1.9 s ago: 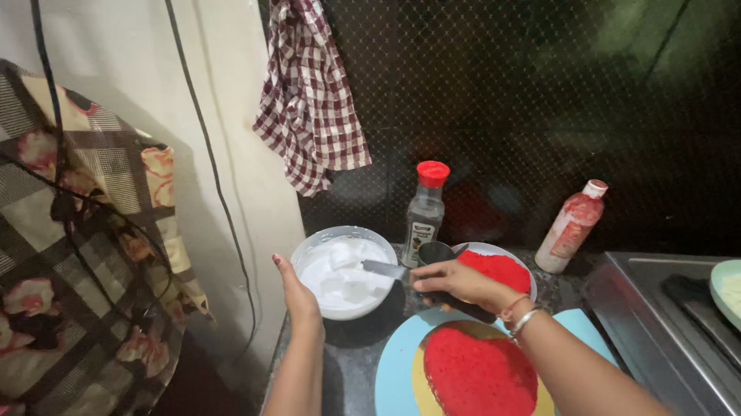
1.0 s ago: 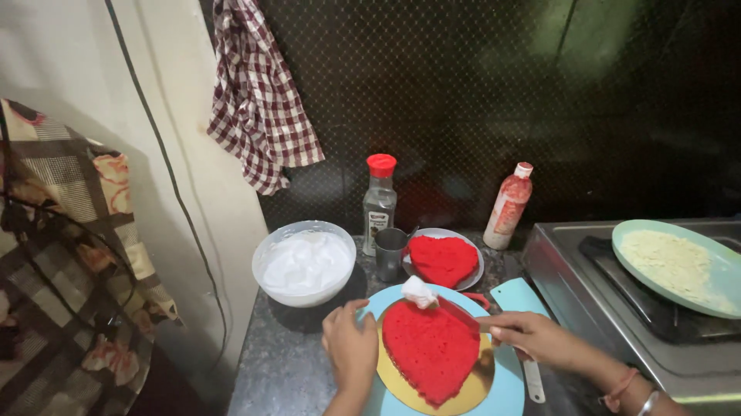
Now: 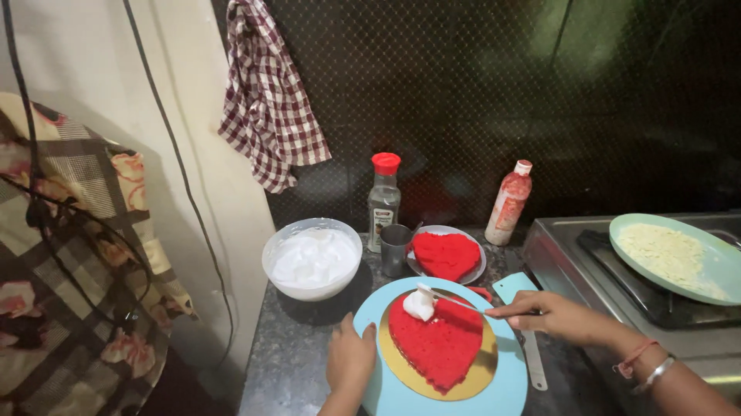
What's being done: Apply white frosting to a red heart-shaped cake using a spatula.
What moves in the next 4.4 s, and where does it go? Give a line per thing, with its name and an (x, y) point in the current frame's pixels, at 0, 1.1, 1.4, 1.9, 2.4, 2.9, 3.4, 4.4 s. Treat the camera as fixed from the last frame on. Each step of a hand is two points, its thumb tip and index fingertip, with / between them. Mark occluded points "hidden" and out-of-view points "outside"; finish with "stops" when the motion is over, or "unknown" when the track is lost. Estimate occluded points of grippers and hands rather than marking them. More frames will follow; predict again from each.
metal icing spatula with black handle: (482, 311) (482, 314) (497, 306) (497, 313) (478, 321) (474, 329) stops
left hand: (371, 325)/(346, 314) (374, 317)/(354, 322) (376, 317)/(352, 319) (376, 318)/(354, 323) (377, 317)/(355, 320) (377, 317)/(355, 321) (376, 317)/(354, 320) (369, 336)/(343, 344)
right hand: (510, 324)/(489, 315) (510, 327)/(487, 314) (512, 307)/(501, 312) (510, 311)/(504, 327) (505, 330)/(481, 320) (505, 343)/(471, 326) (503, 351)/(472, 330) (500, 351)/(472, 330)

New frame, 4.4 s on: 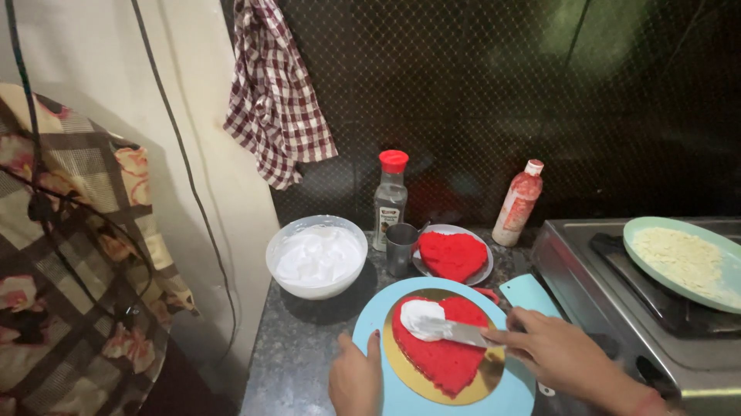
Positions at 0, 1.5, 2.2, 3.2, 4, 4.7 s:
metal icing spatula with black handle: (482, 336) (486, 345) (486, 337) (477, 336) (451, 274) (338, 263)
left hand: (376, 336)/(349, 343) (375, 324)/(355, 338) (377, 321)/(356, 329) (371, 335)/(345, 340) (326, 289)/(320, 294) (253, 259)/(268, 268)
right hand: (510, 355)/(482, 332) (520, 359)/(483, 340) (525, 346)/(481, 334) (510, 353)/(479, 331) (470, 279)/(453, 274) (352, 254)/(347, 260)

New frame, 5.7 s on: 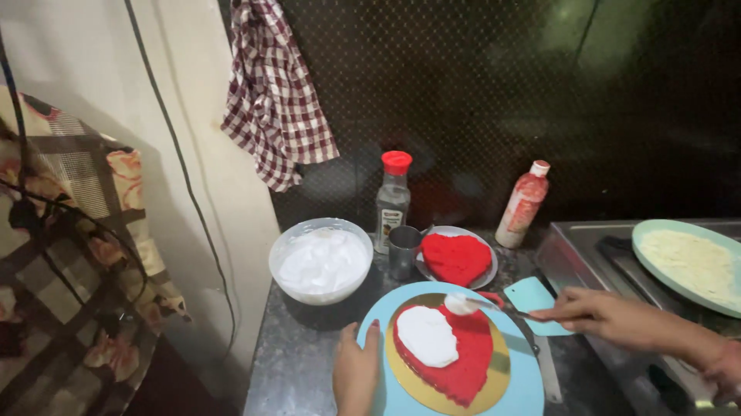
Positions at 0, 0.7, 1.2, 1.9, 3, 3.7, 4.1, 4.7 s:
metal icing spatula with black handle: (516, 313) (523, 325) (516, 351) (519, 329) (505, 334) (499, 320) (506, 328) (513, 354)
light blue cake turntable with red heart cake: (449, 356) (453, 354) (456, 355) (456, 354) (462, 350) stops
left hand: (373, 324)/(351, 325) (392, 330)/(369, 325) (392, 338)/(369, 336) (382, 339)/(361, 341) (377, 338)/(362, 329) (376, 350)/(358, 353) (375, 342)/(360, 348) (377, 338)/(366, 343)
right hand: (558, 329)/(528, 315) (568, 349)/(523, 327) (559, 361)/(520, 344) (571, 345)/(526, 321) (539, 355)/(503, 338) (536, 334)/(496, 321) (542, 341)/(503, 330) (557, 358)/(514, 351)

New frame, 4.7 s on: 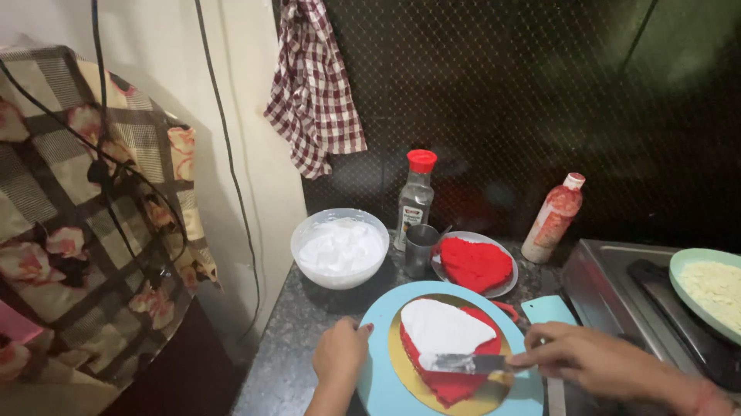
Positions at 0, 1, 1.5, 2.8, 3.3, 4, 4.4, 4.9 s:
metal icing spatula with black handle: (498, 364) (465, 264) (437, 256) (410, 261) (508, 346) (512, 344) (505, 341) (501, 368)
light blue cake turntable with red heart cake: (452, 356) (433, 332) (431, 328) (431, 328) (441, 347) (435, 348) stops
left hand: (369, 327)/(359, 330) (365, 314)/(357, 315) (340, 311)/(341, 305) (290, 287)/(299, 297) (379, 322)/(373, 325) (377, 319)/(370, 320) stops
right hand: (543, 376)/(500, 361) (479, 248)/(474, 259) (460, 245)/(449, 250) (421, 259)/(409, 265) (549, 365)/(509, 349) (544, 362)/(504, 341) (541, 377)/(487, 334) (545, 398)/(496, 370)

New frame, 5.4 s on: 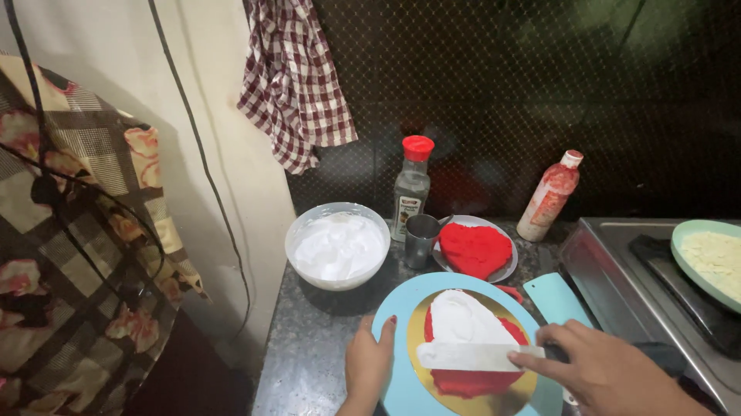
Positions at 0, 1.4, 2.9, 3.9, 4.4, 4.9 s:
metal icing spatula with black handle: (519, 358) (513, 333) (512, 337) (525, 325) (521, 323) (520, 344)
left hand: (391, 320)/(382, 317) (389, 316)/(379, 318) (389, 317)/(378, 319) (385, 329)/(370, 344) (384, 341)/(372, 348) (381, 354)/(371, 347)
right hand: (573, 395)/(510, 358) (543, 351)/(505, 329) (554, 354)/(515, 334) (565, 352)/(523, 322) (562, 345)/(517, 319) (570, 360)/(538, 345)

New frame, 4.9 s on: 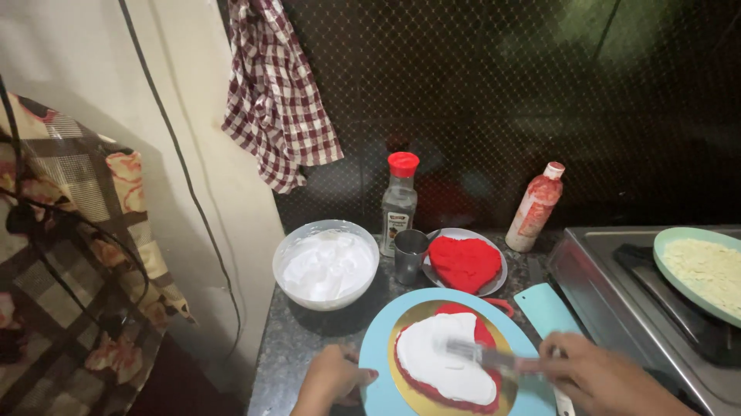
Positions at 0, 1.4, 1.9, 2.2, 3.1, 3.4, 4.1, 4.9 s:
metal icing spatula with black handle: (512, 362) (353, 266) (408, 264) (537, 315) (595, 379) (592, 400) (538, 387) (514, 361)
light blue cake turntable with red heart cake: (456, 362) (450, 334) (450, 334) (475, 360) outside outside (477, 406) (469, 391)
left hand: (373, 377)/(363, 369) (260, 272)/(278, 276) (275, 305)/(293, 313) (387, 381)/(372, 358) (402, 388)/(377, 391) (394, 380)/(375, 389) (383, 373)/(357, 381) (382, 390)/(355, 395)
right hand: (561, 377)/(530, 362) (360, 261)/(353, 265) (417, 263)/(402, 265) (577, 328)/(550, 316) (648, 402)/(593, 373) outside/(583, 394) (581, 411)/(534, 384) (555, 390)/(516, 361)

